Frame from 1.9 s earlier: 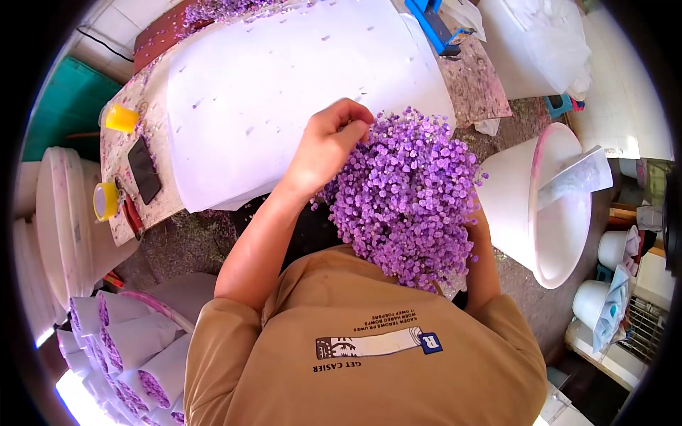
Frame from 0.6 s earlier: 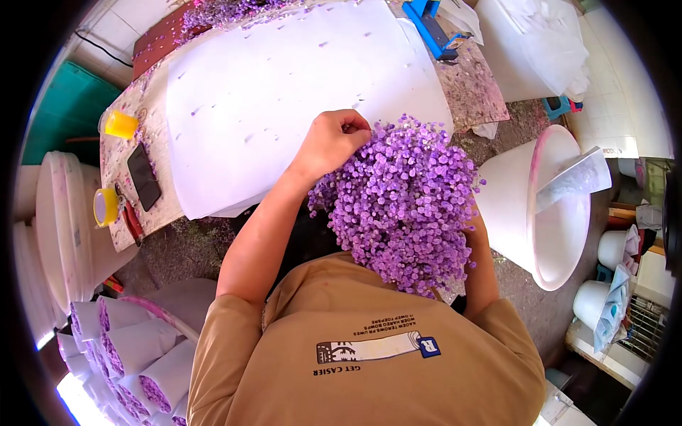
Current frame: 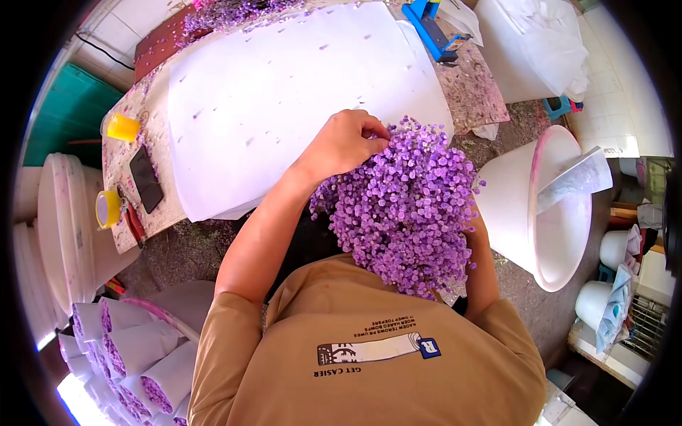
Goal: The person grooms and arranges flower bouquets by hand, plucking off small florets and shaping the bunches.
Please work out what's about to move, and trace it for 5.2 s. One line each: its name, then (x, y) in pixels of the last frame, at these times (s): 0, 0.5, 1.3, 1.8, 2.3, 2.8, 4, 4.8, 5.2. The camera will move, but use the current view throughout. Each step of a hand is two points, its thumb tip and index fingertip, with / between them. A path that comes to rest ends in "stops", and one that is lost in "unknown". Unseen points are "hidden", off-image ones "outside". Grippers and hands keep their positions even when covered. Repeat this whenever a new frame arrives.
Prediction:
left hand: (387, 146)/(384, 138) (392, 114)/(385, 118) (388, 107)/(385, 110) (410, 119)/(407, 123) (412, 114)/(412, 123) (423, 137)/(420, 131) (338, 179)/(336, 174) (339, 186)/(335, 178) (319, 167)/(324, 171)
right hand: (443, 195)/(441, 173) (444, 201)/(443, 179) (439, 204)/(441, 175) (437, 209)/(438, 178) (439, 204)/(439, 176) (441, 202)/(439, 176) unknown

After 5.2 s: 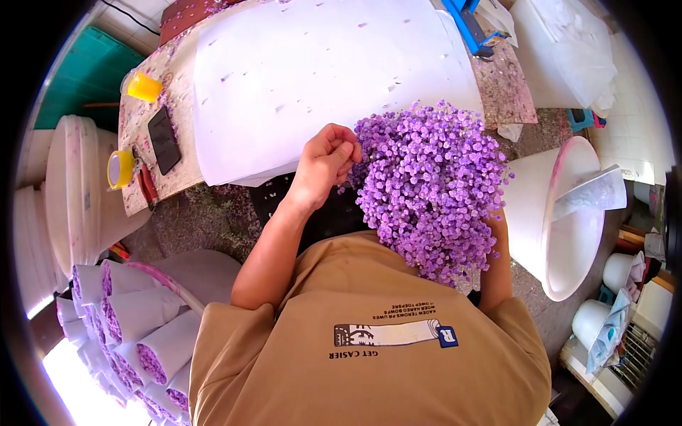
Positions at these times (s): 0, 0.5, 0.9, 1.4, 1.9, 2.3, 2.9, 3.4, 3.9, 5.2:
left hand: (355, 138)/(359, 144) (365, 143)/(367, 151) (366, 144)/(369, 145) (372, 145)/(370, 139) (393, 151)/(393, 142) (375, 145)/(376, 140) (380, 159)/(378, 150) (381, 162)/(383, 154) (381, 193)/(383, 185) (398, 225)/(404, 215)

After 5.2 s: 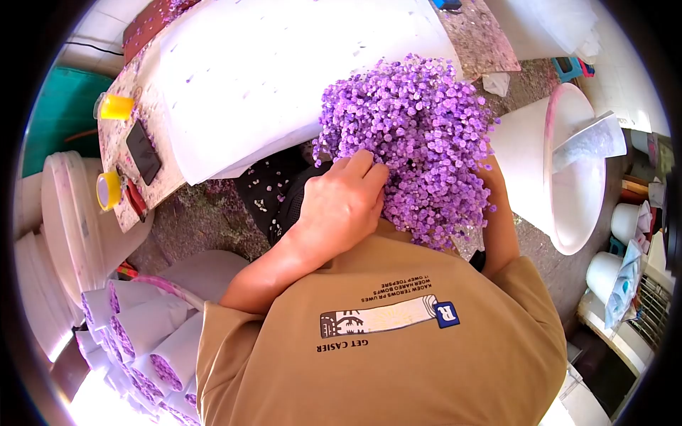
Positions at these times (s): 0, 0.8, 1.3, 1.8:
left hand: (377, 188)/(381, 176) (375, 184)/(374, 178) (363, 184)/(362, 179) (385, 178)/(381, 171)

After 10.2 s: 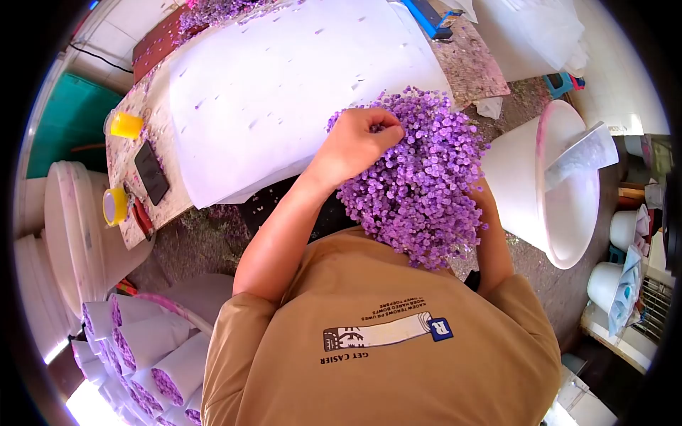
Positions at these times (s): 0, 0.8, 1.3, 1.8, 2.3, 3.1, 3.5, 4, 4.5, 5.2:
bouquet of purple baby's breath flowers: hidden (417, 177) (416, 180) (406, 173) (420, 160) (307, 104) (304, 117) (303, 123) (287, 124) (289, 119)
left hand: (400, 131)/(400, 132) (399, 114)/(407, 123) (408, 127)/(406, 118) (252, 190)/(252, 190) (366, 235)/(349, 193) outside/(170, 412) outside outside (319, 206)/(307, 179) (317, 198)/(314, 180)

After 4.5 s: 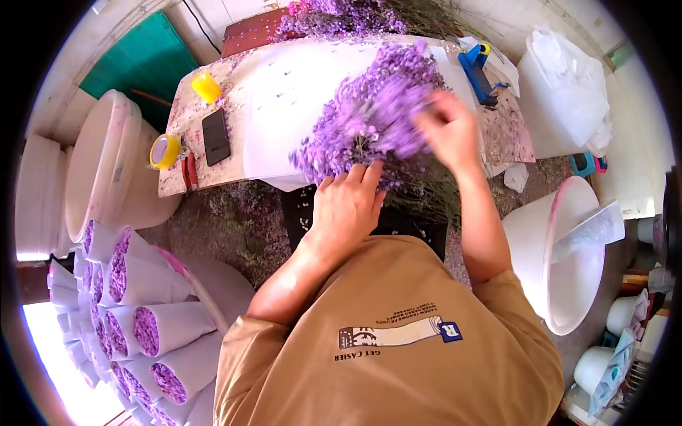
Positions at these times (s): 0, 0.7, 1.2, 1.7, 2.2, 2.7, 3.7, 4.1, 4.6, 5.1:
left hand: (382, 196)/(381, 171) (386, 185)/(390, 169) (369, 105)/(369, 95) (322, 85)/(325, 80) (352, 96)/(350, 96) (350, 99)/(349, 100) (345, 116)/(333, 115) (314, 95)/(316, 100) (339, 116)/(332, 120) (334, 135)/(331, 133)
right hand: (414, 118)/(417, 107) (425, 108)/(429, 99) (423, 114)/(425, 106) (410, 124)/(412, 116) (406, 128)/(407, 118) (403, 129)/(404, 118) (398, 136)/(399, 125) (400, 135)/(400, 125) (399, 135)/(400, 125) (357, 151)/(356, 138)

